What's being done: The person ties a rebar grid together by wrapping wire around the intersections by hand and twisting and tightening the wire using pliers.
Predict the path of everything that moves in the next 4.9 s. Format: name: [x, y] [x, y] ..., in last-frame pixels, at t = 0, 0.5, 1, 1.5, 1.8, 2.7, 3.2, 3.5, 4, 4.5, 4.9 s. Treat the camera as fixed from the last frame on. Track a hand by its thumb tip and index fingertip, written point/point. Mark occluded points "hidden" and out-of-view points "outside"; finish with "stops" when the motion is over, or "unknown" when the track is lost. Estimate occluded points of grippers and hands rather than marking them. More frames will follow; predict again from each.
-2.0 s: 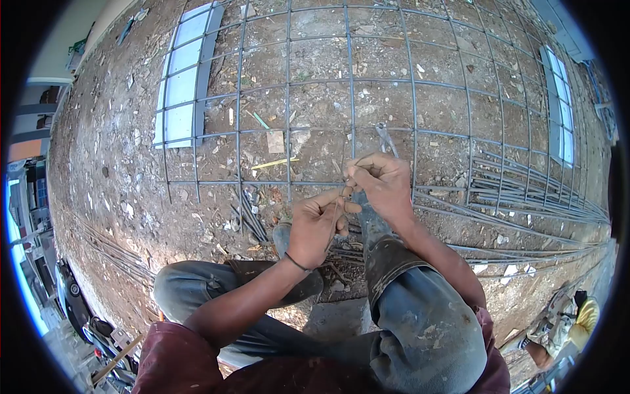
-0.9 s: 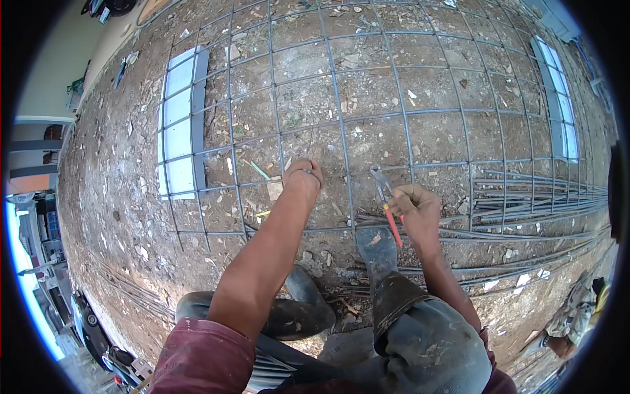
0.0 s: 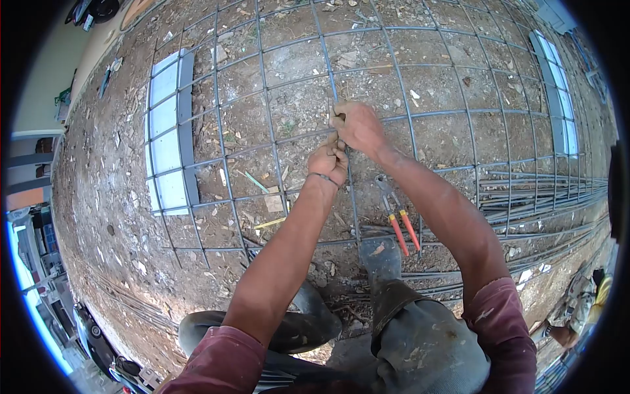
short piece of thin tie wire: [337, 132] [341, 133] [341, 133] [348, 123] [341, 122] [341, 128] [341, 127] [343, 121] [340, 122] stops
left hand: [335, 141]/[337, 127] [335, 115]/[338, 126] [331, 116]/[337, 126] [332, 120]/[337, 121] [336, 120]/[340, 122] [343, 132]/[342, 121] [331, 124]/[334, 128] [341, 98]/[346, 100] [377, 106]/[374, 102] [321, 196]/[319, 169] [337, 325]/[330, 280]
right hand: [334, 119]/[339, 116] [352, 126]/[352, 130] [348, 123]/[345, 123] [371, 121]/[369, 116] [349, 118]/[351, 116] [350, 119]/[348, 114] [357, 132]/[350, 122] [356, 138]/[351, 124] [335, 136]/[331, 124] [343, 135]/[343, 127] [339, 126]/[336, 120]

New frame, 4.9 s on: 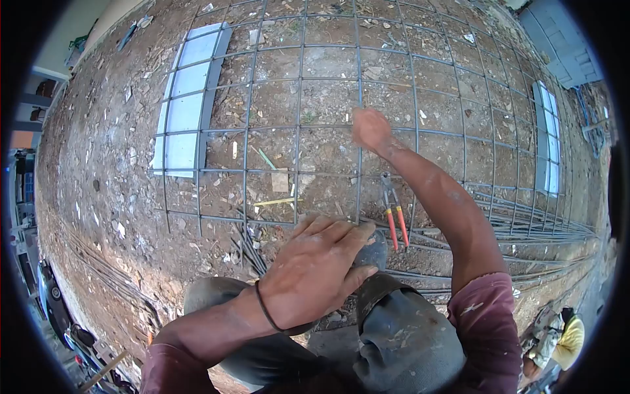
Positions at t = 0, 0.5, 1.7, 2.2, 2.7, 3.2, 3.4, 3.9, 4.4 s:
pliers with red and yellow handles: [394, 209] [391, 207] [396, 139] [392, 126] [382, 122] [381, 147] [379, 161] [389, 149] [383, 138]
left hand: [371, 262]/[367, 223] [358, 310]/[353, 302] [360, 325]/[372, 298] [348, 321]/[360, 295] [357, 318]/[366, 293] [360, 322]/[374, 293] [358, 335]/[376, 307] [389, 315]/[400, 290] [401, 299]/[420, 269]
right hand: [361, 123]/[359, 119] [387, 230]/[401, 205] [404, 147]/[405, 140] [403, 135]/[403, 121] [393, 119]/[397, 113] [373, 148]/[390, 157] [370, 160]/[380, 175] [390, 155]/[394, 142] [386, 130]/[393, 146]

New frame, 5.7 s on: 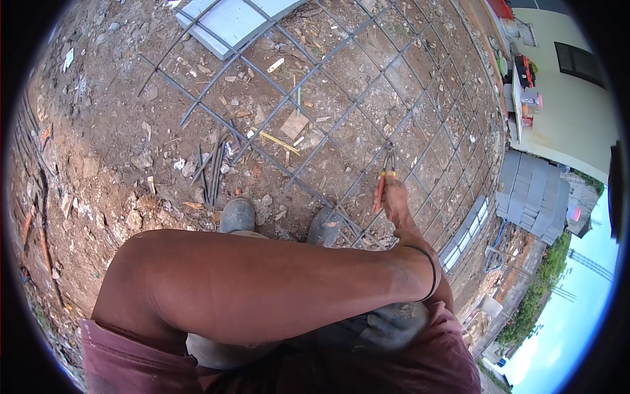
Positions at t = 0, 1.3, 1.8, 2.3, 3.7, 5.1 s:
pliers with red and yellow handles: [388, 174] [401, 176] [405, 173] [405, 172] [415, 165] [409, 167]
left hand: [401, 283]/[406, 276] [394, 255]/[399, 250] [394, 255]/[396, 251] [397, 256]/[398, 250] [403, 261]/[403, 250] [390, 268]/[389, 257]
right hand: [392, 168]/[381, 181] [408, 177]/[398, 184] [406, 183]/[409, 185] [410, 178]/[408, 187] [417, 175]/[429, 172] [414, 169]/[412, 183]

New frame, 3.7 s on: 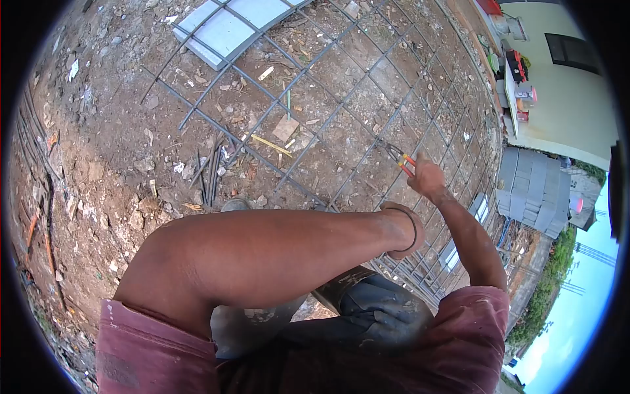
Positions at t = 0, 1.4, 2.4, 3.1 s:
pliers with red and yellow handles: [403, 160] [397, 162] [382, 170] [392, 178]
short piece of thin tie wire: [378, 140] [378, 141] [383, 141] [391, 147]
left hand: [390, 249]/[391, 239] [376, 254]/[375, 244] [377, 233]/[366, 217] [356, 216]/[349, 194]
right hand: [404, 168]/[418, 165] [402, 163]/[401, 177] [385, 178]/[373, 184] [395, 186]/[387, 190]

